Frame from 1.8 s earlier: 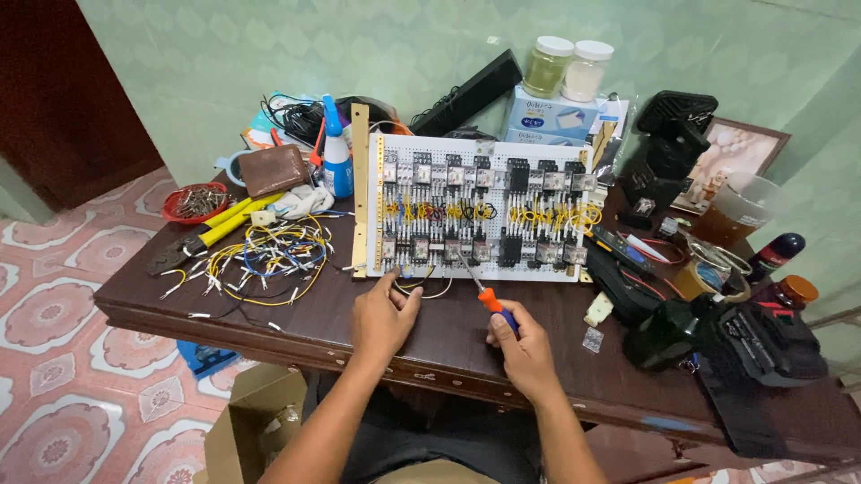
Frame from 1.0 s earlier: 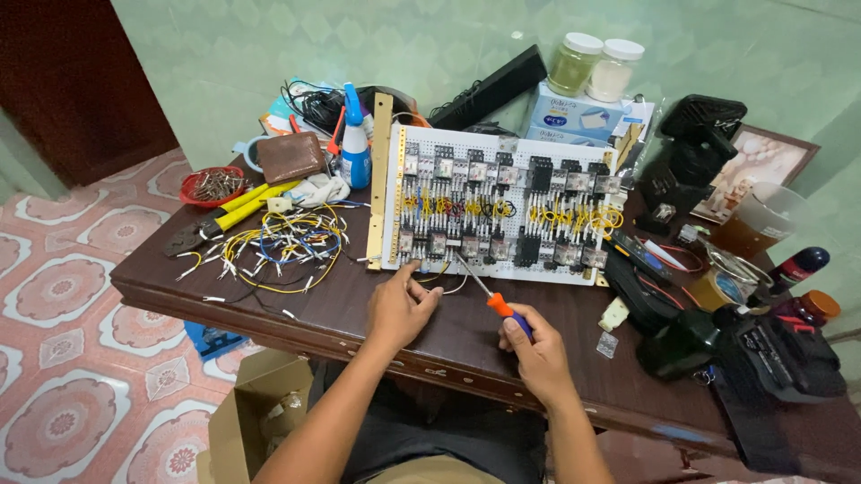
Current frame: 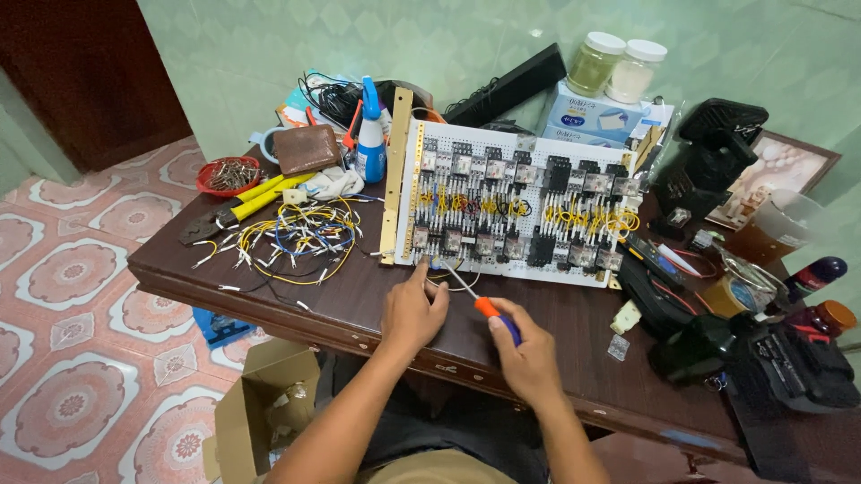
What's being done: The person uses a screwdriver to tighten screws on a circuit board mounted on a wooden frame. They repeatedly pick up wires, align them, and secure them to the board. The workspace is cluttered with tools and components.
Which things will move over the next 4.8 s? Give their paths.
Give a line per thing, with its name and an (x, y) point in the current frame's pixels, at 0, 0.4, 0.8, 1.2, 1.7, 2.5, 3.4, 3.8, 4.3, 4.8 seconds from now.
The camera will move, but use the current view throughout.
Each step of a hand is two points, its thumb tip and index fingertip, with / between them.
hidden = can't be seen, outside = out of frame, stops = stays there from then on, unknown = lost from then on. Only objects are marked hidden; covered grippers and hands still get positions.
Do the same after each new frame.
orange and blue screwdriver: (486, 307) (467, 303) (463, 302) (456, 304) (453, 305) (467, 314) stops
left hand: (442, 286)/(424, 255) (430, 280)/(425, 261) (432, 282)/(426, 263) (429, 280)/(426, 260) (428, 278)/(425, 259) (414, 284)/(418, 270) outside (280, 257)/(281, 259) (286, 254)/(285, 253) (279, 218)/(271, 215)
right hand: (493, 321)/(489, 301) (474, 318)/(471, 294) (469, 317)/(467, 295) (459, 323)/(459, 297) (455, 323)/(456, 298) (477, 328)/(474, 307) (479, 335)/(477, 314) (479, 332)/(474, 313) (479, 333)/(474, 315) (483, 333)/(481, 312)

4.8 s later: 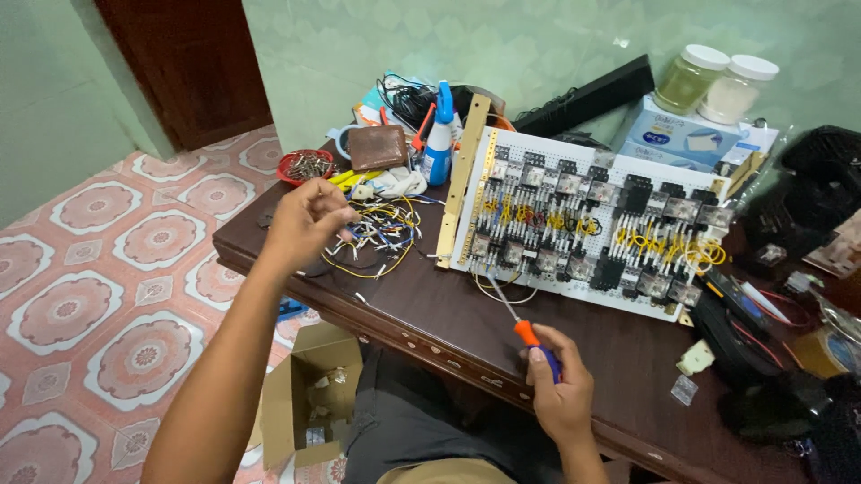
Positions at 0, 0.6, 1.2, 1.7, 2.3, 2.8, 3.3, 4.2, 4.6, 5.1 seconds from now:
orange and blue screwdriver: (525, 331) (566, 355) (569, 349) (575, 344) (551, 318) (531, 288) (517, 283) stops
short blue wire with white ends: (332, 223) (507, 344) (516, 340) (507, 317) (503, 317) (502, 315) (503, 314) hidden hidden hidden
left hand: (351, 211)/(344, 207) (514, 318)/(513, 318) (514, 311)/(515, 308) (502, 284)/(503, 290) (499, 286)/(494, 303) (495, 288)/(495, 293) (495, 288)/(495, 294) (493, 292)/(493, 291) (494, 288)/(495, 293) (494, 284)/(496, 296)
right hand: (536, 350)/(536, 328) (542, 357)/(532, 349) (543, 349)/(539, 364) (552, 344)/(546, 329) (558, 338)/(560, 325) (524, 296)/(526, 286) (513, 297)/(513, 290) (495, 307)/(489, 294) (512, 310)/(506, 290) (514, 297)/(509, 287)

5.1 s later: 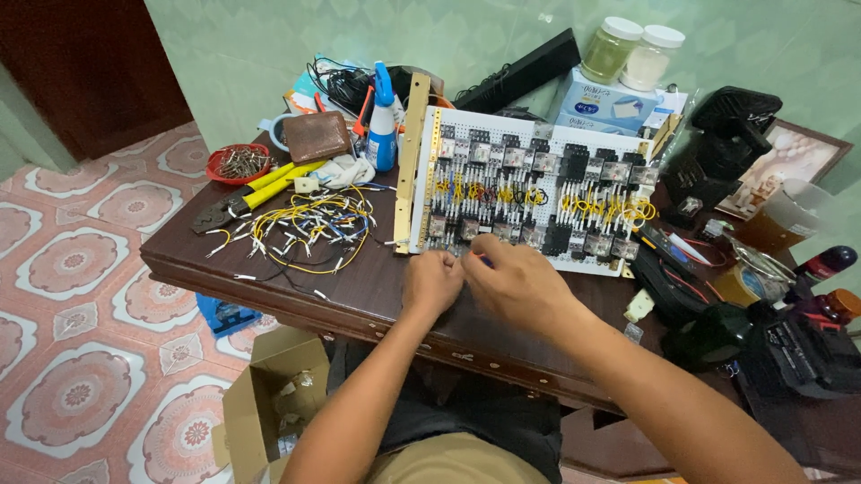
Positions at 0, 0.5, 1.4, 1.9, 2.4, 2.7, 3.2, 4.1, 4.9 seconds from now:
orange and blue screwdriver: (482, 258) (485, 259) (488, 256) (479, 256) (483, 262) (477, 262) (474, 253) hidden (540, 347)
right hand: (476, 273)/(471, 264) (483, 273)/(470, 262) (480, 274)/(471, 260) (481, 275)/(465, 263) (474, 277)/(469, 272) (479, 285)/(467, 272) (480, 288)/(475, 271) (475, 276)/(481, 276) (516, 294)/(513, 291)

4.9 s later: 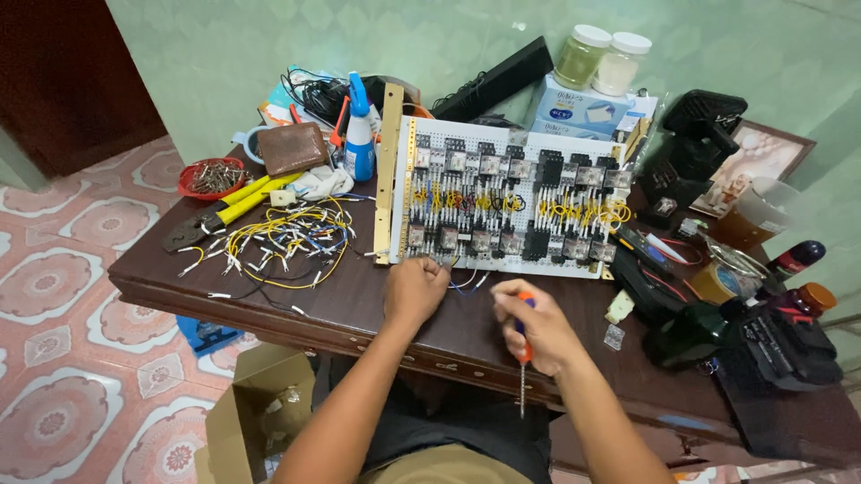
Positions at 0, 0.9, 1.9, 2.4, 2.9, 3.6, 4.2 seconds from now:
orange and blue screwdriver: (523, 350) (513, 325) (517, 320) (517, 320) (535, 320) hidden hidden
short blue wire with white ends: (460, 285) (472, 284) (481, 285) (486, 279) stops
left hand: (436, 276)/(441, 282) (456, 281)/(452, 276) (469, 286)/(465, 279) (488, 282)/(482, 279) (491, 284)/(480, 290) stops
right hand: (498, 297)/(494, 295) (492, 279)/(489, 279) (491, 279)/(487, 274) (495, 276)/(491, 273) (498, 280)/(496, 276) (494, 250)/(498, 233) (489, 248)/(494, 237)

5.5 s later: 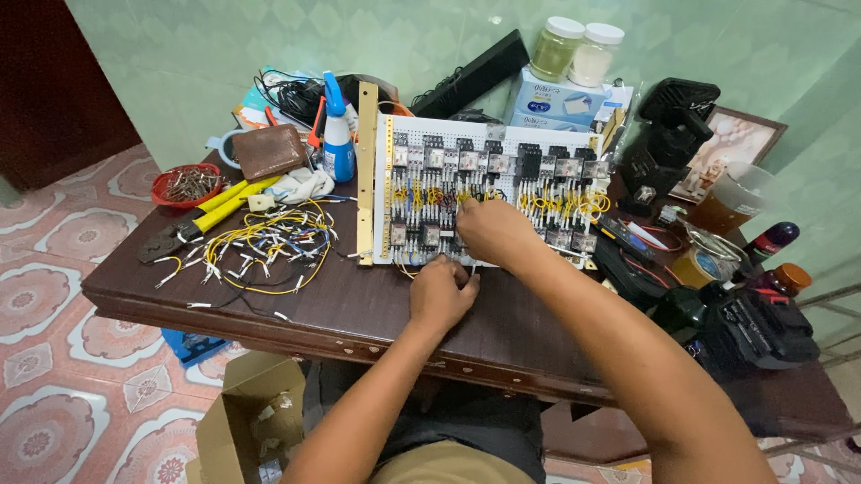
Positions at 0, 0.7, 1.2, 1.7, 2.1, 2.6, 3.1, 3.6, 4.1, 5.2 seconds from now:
left hand: (477, 280)/(462, 287) (477, 279)/(464, 287) (476, 277)/(464, 286) (472, 276)/(457, 292) (470, 270)/(457, 289) (471, 270)/(456, 290) (473, 271)/(456, 283) (474, 271)/(457, 277) (467, 276)/(454, 272) (475, 279)/(470, 279)
right hand: (474, 244)/(475, 225) (476, 219)/(476, 216) (417, 213)/(414, 210) (413, 233)/(413, 224) (414, 240)/(414, 227) (415, 241)/(417, 228) (415, 245)/(412, 228) (415, 244)/(413, 223) (419, 234)/(419, 225) (456, 225)/(452, 205)

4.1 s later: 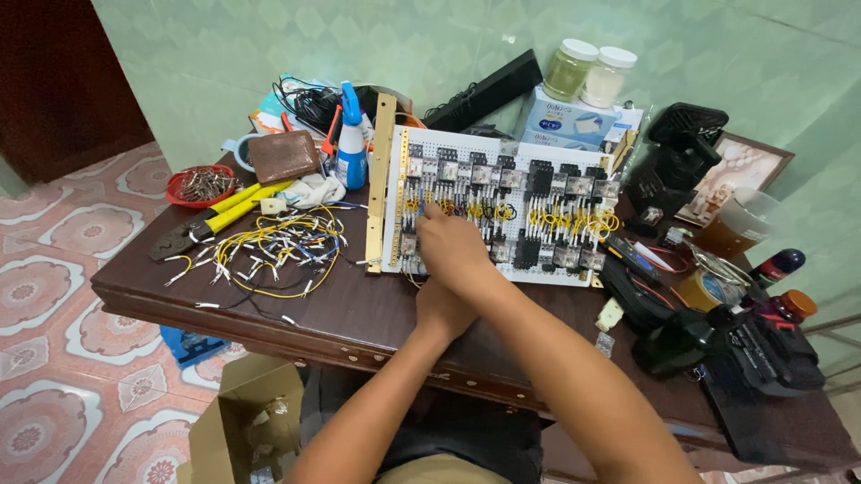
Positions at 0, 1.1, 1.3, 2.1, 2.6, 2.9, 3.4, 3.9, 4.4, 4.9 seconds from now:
orange and blue screwdriver: hidden (531, 291) (579, 305) (583, 302) (547, 273) (522, 269) (509, 267) (506, 267) hidden hidden
left hand: (476, 289)/(462, 284) (482, 293)/(477, 292) (485, 291)/(478, 292) (486, 281)/(478, 285) (485, 282)/(479, 284) (484, 283)/(479, 284) (485, 279)/(479, 291) (483, 279)/(480, 289) (483, 276)/(473, 294) (483, 276)/(470, 294)
right hand: (428, 245)/(428, 236) (468, 238)/(465, 218) (567, 248)/(556, 214) (575, 291)/(569, 267) (545, 263)/(545, 257) (525, 258)/(517, 255) (518, 271)/(514, 260) (529, 277)/(512, 267) (512, 293)/(509, 274) (504, 302)/(508, 277)

